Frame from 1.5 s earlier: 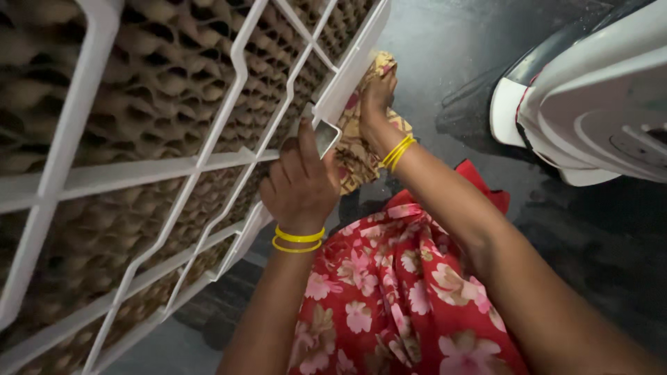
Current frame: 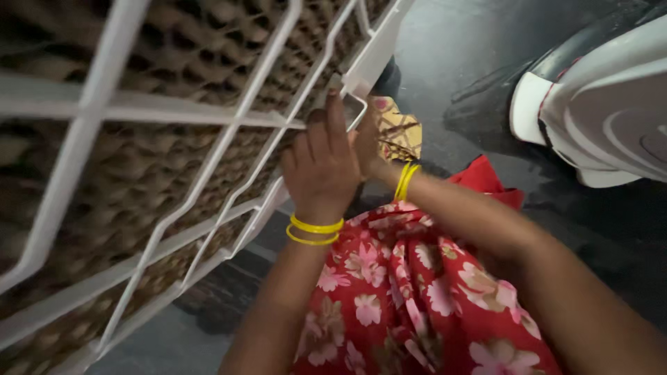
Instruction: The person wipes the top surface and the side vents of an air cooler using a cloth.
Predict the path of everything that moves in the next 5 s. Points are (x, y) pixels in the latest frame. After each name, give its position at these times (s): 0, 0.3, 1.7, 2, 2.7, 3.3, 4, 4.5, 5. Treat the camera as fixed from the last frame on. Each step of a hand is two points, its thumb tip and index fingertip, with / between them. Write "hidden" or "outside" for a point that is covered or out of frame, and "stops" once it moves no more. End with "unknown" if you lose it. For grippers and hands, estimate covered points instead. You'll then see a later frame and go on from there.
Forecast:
yellow patterned cloth: (394, 133) (407, 123) (409, 137) (384, 141) (389, 83) (396, 77) (379, 112) (380, 120) (376, 134)
left hand: (343, 125)/(329, 89) (329, 164)/(333, 123) (323, 141)/(320, 125) (323, 139)/(322, 122) (328, 139)/(325, 123) (336, 129)/(333, 114) (331, 132)/(326, 117) stops
right hand: (340, 123)/(335, 106) (350, 113)/(377, 80) (357, 114)/(366, 100) (385, 111)/(401, 95) (368, 104)/(406, 79) (376, 91)/(399, 69) (365, 147)/(360, 141) (334, 140)/(330, 129) unknown

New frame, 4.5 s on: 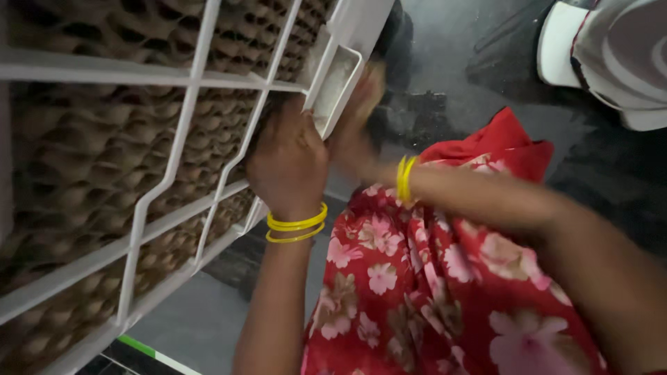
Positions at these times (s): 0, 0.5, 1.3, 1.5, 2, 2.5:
yellow patterned cloth: (367, 92) (365, 107) (362, 129) (384, 79) (353, 123) (367, 32)

